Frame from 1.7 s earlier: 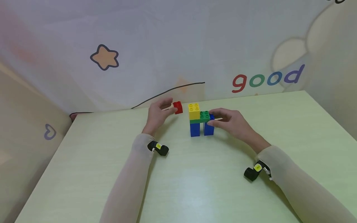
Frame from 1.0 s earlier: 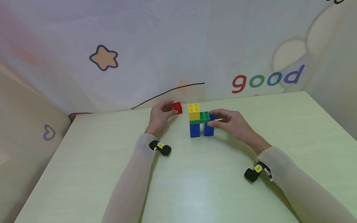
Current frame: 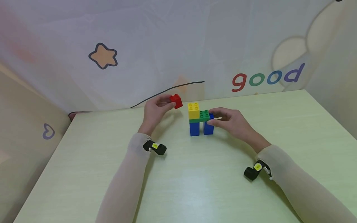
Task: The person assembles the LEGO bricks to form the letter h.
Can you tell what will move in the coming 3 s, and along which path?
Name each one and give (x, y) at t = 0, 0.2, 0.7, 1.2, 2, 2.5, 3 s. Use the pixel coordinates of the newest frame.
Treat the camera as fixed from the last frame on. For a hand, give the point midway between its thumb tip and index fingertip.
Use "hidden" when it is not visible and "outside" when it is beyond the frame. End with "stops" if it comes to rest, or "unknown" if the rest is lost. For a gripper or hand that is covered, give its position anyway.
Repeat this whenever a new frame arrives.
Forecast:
red LEGO brick: (177, 101) (178, 99) (183, 96) (184, 96) (190, 98) (192, 100) (193, 100)
left hand: (176, 101) (177, 99) (180, 96) (182, 95) (187, 96) stops

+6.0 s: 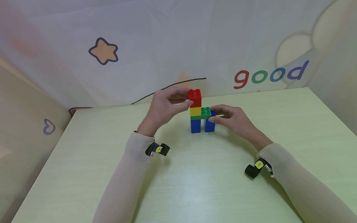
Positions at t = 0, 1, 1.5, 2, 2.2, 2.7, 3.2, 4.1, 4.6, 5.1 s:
red LEGO brick: (195, 98) (195, 98) (195, 98) (195, 98) (195, 98) (195, 98) (195, 98) (194, 95) (193, 89) (192, 88)
left hand: (192, 98) (192, 100) (192, 111) (193, 114) (194, 115) (193, 116) (193, 117) (193, 115) (192, 113) (191, 112)

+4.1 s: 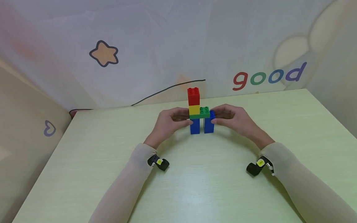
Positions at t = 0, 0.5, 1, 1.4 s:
red LEGO brick: (194, 97) (192, 90) stops

